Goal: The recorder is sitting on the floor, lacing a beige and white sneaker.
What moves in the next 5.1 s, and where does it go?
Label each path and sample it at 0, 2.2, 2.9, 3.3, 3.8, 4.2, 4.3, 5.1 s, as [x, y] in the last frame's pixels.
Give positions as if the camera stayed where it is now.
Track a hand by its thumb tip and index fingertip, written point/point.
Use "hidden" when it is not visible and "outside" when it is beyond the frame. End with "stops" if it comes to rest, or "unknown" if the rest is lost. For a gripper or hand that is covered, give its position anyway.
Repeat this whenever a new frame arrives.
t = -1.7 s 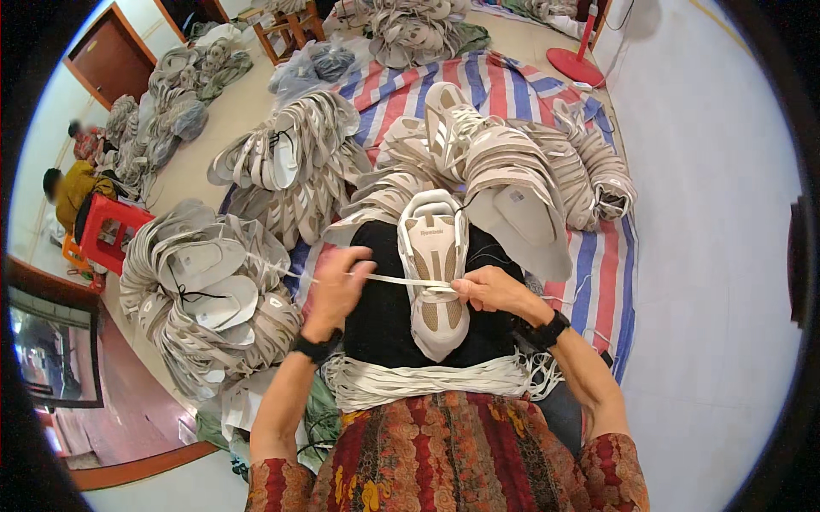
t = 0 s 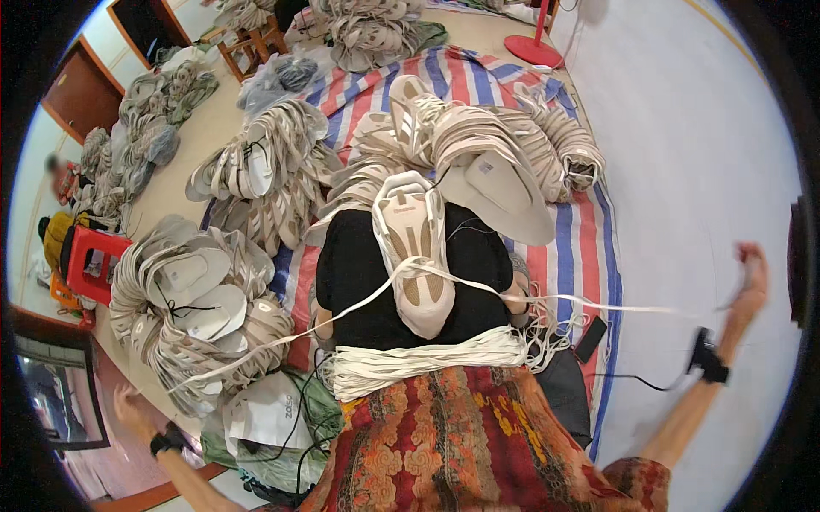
left hand: [128, 393]/[120, 385] [402, 269]/[399, 264] [409, 273]/[404, 253] [401, 271]/[395, 257] [397, 272]/[395, 259] [401, 291]/[397, 281] [397, 293]/[391, 285] [397, 275]/[404, 277]
right hand: [750, 255]/[750, 244] [418, 268]/[409, 257] [424, 257]/[424, 250] [415, 257]/[417, 254] [409, 259]/[413, 256] [592, 125]/[589, 114] [528, 162]/[523, 146] [445, 241]/[435, 224]

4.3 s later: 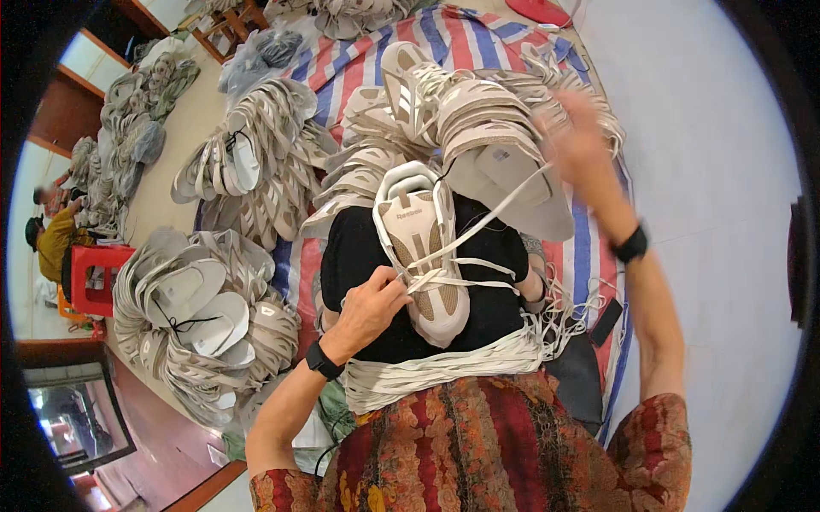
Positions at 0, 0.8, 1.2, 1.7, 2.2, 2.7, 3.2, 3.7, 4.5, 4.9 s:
flat white shoelace: [430, 269] [428, 273] [433, 272] [434, 267] [448, 271] [430, 261] [433, 263] [429, 263] [425, 264] [421, 261]
left hand: [403, 300]/[396, 293] [402, 287]/[410, 289] [413, 285]/[417, 268] [404, 262]/[407, 245] [450, 259]/[453, 249] [163, 276]/[161, 278] [386, 256]/[380, 239] [386, 253]/[377, 242] [211, 273]/[203, 273] [224, 276]/[216, 269]
right hand: [549, 148]/[544, 130] [454, 248]/[443, 230] [469, 231]/[467, 226] [463, 247]/[455, 225] [463, 263]/[463, 239] [470, 203]/[465, 193] [477, 265]/[474, 253] [538, 261]/[546, 264] [456, 277]/[445, 265] [451, 255]/[441, 240]

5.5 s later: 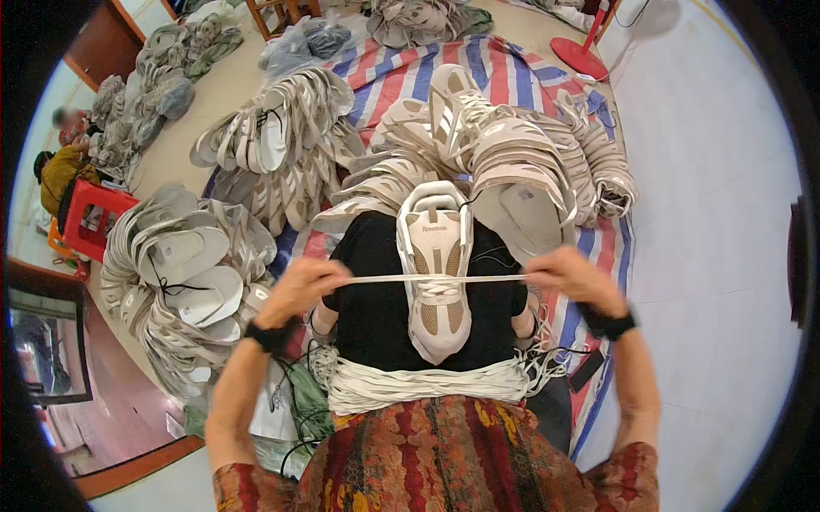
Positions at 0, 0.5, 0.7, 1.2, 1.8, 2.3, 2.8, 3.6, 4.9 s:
left hand: [338, 282]/[337, 282] [120, 349]/[122, 349] [90, 373]/[89, 369] [186, 283]/[181, 267] [449, 255]/[452, 254] [395, 263]/[400, 263] [404, 277]/[403, 280] [401, 275]/[397, 271] [411, 285]/[412, 281]
right hand: [532, 277]/[538, 275] [753, 275]/[753, 281] [774, 290]/[775, 288] [553, 284]/[549, 268] [467, 270]/[463, 270] [448, 268]/[450, 261] [432, 279]/[423, 266] [416, 272]/[416, 267] [556, 188]/[554, 172]

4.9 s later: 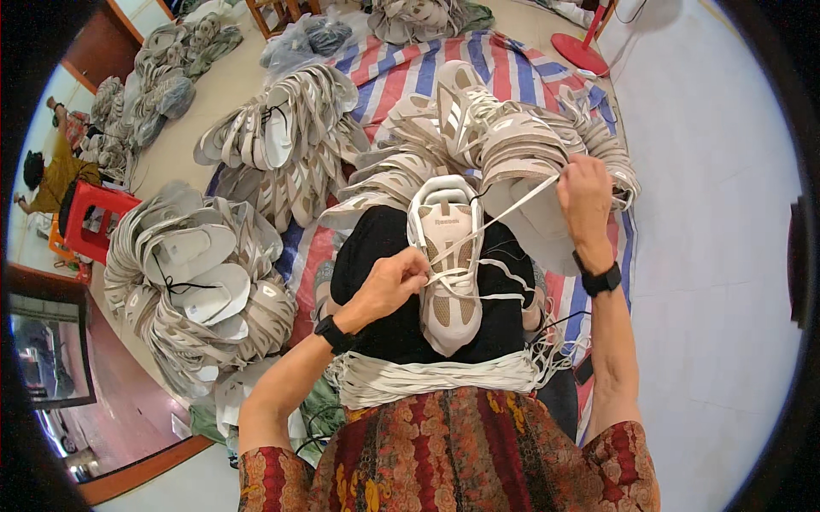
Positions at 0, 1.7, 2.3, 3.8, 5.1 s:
left hand: [423, 278]/[424, 275] [293, 224]/[290, 221] [419, 255]/[413, 245] [417, 262]/[409, 256] [251, 293]/[252, 292]
right hand: [565, 182]/[563, 166] [474, 255]/[472, 241] [483, 296]/[481, 284] [460, 277]/[460, 263] [652, 236]/[658, 244]

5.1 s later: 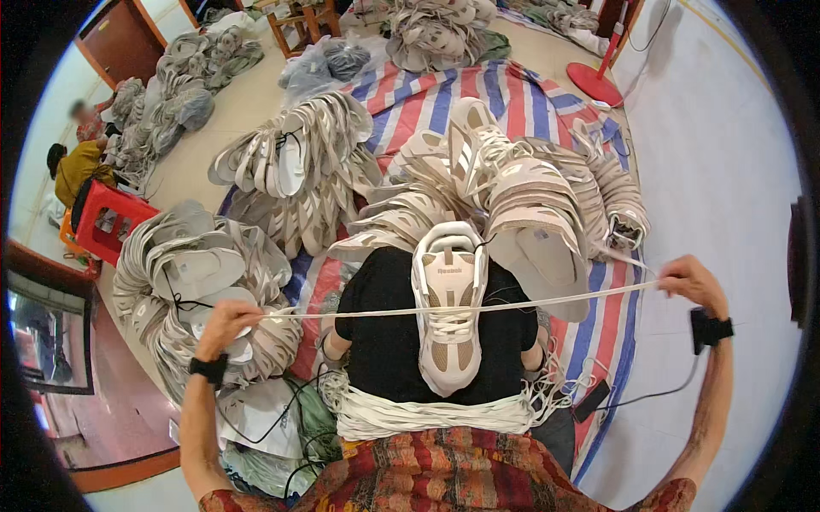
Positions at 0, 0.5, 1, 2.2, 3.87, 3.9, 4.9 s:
flat white shoelace: [451, 314] [455, 306] [441, 332] [452, 318] [436, 322] [441, 322] [458, 319]
left hand: [259, 319]/[260, 317] [136, 350]/[137, 352] [162, 323]/[162, 316] [470, 288]/[472, 291] [425, 307]/[420, 297] [424, 307]/[418, 288] [464, 281]/[468, 274]

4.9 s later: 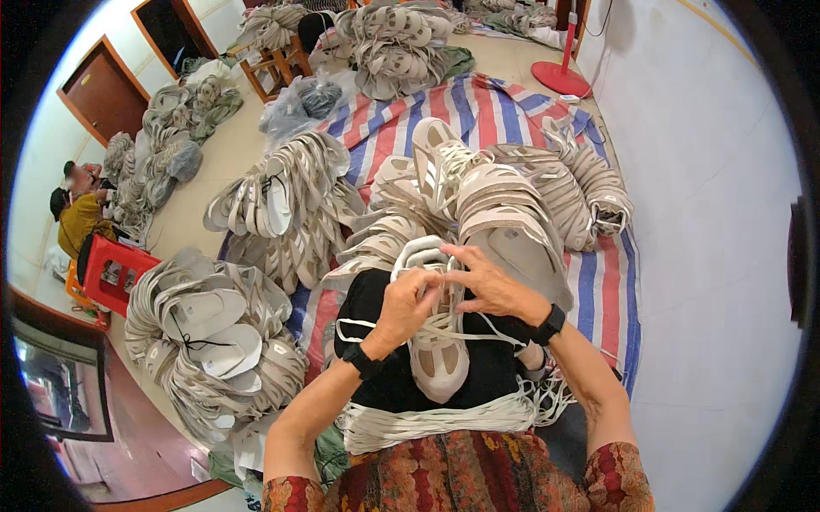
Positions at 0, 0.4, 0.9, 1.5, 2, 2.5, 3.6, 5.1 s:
left hand: [438, 292]/[440, 284] [428, 301]/[427, 296] [412, 306]/[410, 301] [418, 304]/[407, 261] [416, 303]/[406, 262] [387, 284]/[393, 268] [409, 305]/[405, 298] [413, 308]/[412, 308]
right hand: [460, 305]/[442, 276] [457, 312]/[453, 289] [434, 312]/[434, 303] [446, 307]/[448, 305] [436, 306]/[436, 302] [432, 306]/[430, 300] [442, 339]/[445, 334] [439, 309]/[439, 305]

